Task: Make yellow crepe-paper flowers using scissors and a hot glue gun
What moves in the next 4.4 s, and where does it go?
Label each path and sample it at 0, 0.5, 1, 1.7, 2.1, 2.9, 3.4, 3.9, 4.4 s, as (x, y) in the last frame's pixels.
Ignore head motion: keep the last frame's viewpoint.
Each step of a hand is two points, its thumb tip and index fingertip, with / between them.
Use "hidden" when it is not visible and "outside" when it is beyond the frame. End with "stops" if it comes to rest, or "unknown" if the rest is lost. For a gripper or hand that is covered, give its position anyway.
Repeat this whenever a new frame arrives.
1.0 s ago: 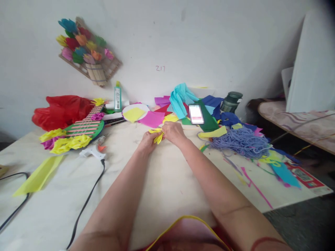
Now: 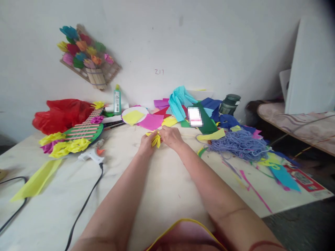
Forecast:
left hand: (159, 130)/(156, 133) (159, 130)/(156, 133) (160, 129)/(156, 134) (160, 130)/(156, 134) (158, 129)/(156, 133) (163, 136)/(161, 133) (161, 135)/(160, 133) (161, 133)/(159, 133) (156, 130)/(154, 132)

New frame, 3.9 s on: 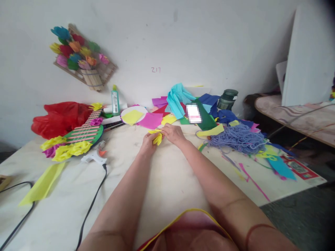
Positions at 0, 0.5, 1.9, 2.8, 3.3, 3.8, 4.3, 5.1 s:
yellow crepe-paper flower: (157, 137) (154, 135) (142, 134) (73, 153) (105, 126) (141, 132) (143, 135) (141, 135)
white hot glue gun: (94, 157) (94, 157) (94, 157) (123, 137) (137, 128) (162, 118) (161, 123) (158, 129)
left hand: (161, 132)/(159, 132) (156, 129)/(155, 131) (140, 129)/(139, 132) (63, 149)/(63, 155) (94, 120)/(98, 122) (139, 127)/(139, 129) (143, 129)/(142, 131) (139, 128)/(139, 131)
right hand: (161, 131)/(159, 131) (161, 131)/(161, 131) (173, 131)/(171, 131) (100, 159)/(99, 154) (136, 136)/(136, 132) (158, 124)/(161, 125) (158, 129)/(161, 133) (156, 136)/(161, 139)

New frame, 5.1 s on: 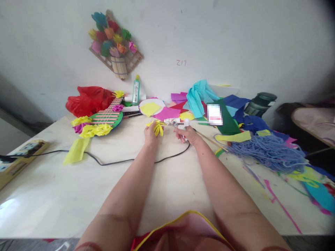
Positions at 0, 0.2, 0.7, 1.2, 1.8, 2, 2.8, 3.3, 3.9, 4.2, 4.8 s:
yellow crepe-paper flower: (158, 128) (158, 128) (158, 127) (158, 127) (158, 127) (158, 127) (142, 120) (150, 116) (169, 128) stops
white hot glue gun: (177, 123) (177, 124) (177, 124) (177, 124) (176, 124) (177, 124) (168, 127) (158, 129) (147, 132) stops
left hand: (156, 120)/(156, 122) (156, 120)/(156, 122) (157, 119)/(156, 123) (157, 120)/(156, 123) (157, 119)/(157, 123) (157, 119)/(156, 123) (137, 116)/(137, 118) (144, 107)/(146, 112) (167, 121)/(167, 123) (169, 120)/(168, 123) (166, 119)/(166, 121)
right hand: (173, 131)/(177, 135) (173, 131)/(176, 135) (173, 131)/(177, 136) (172, 131)/(177, 136) (171, 132)/(177, 135) (171, 132)/(178, 135) (173, 134)/(169, 125) (154, 137)/(150, 132) (180, 129)/(178, 126) (182, 131)/(181, 130) (170, 125)/(168, 122)

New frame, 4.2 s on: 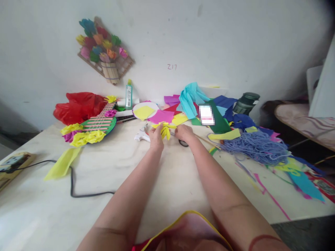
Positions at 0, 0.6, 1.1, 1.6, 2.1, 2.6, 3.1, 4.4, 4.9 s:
thin wooden stick: (204, 139) (204, 139) (204, 139) (204, 139) (204, 139) (204, 139) (204, 139) (198, 125) (197, 125)
left hand: (163, 123)/(162, 126) (160, 122)/(160, 124) (164, 123)/(163, 125) (166, 125)/(166, 126) (167, 125)/(167, 126) (166, 126)/(166, 126) (170, 127)/(169, 127) (166, 127)/(167, 126) (166, 127)/(168, 126)
right hand: (177, 133)/(176, 132) (164, 127)/(163, 125) (171, 121)/(170, 119) (200, 121)/(212, 114) (199, 117)/(211, 109) (201, 117)/(211, 106) (195, 123)/(197, 121) (189, 126)/(189, 128) (189, 126)/(188, 128)

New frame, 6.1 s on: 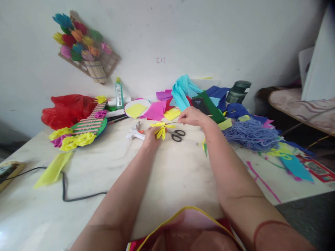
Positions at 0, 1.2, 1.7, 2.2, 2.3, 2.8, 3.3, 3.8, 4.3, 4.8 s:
yellow crepe-paper flower: (161, 129) (160, 128) (160, 128) (162, 126) (162, 125) (166, 125) (170, 126) stops
thin wooden stick: (187, 120) (187, 121) (188, 118) (178, 111) (178, 111) (175, 110) (173, 111) stops
left hand: (162, 125)/(160, 124) (161, 125)/(159, 124) (161, 125)/(157, 121) (161, 125)/(156, 119) (161, 124)/(156, 118) (163, 126)/(156, 114) (166, 126)/(165, 125) (168, 126)/(166, 125) (169, 127)/(168, 127) (170, 127)/(166, 129)
right hand: (178, 122)/(179, 124) (178, 123)/(179, 125) (181, 120)/(181, 122) (173, 117)/(178, 120) (171, 117)/(176, 121) (172, 118)/(173, 118) (171, 119)/(171, 121) stops

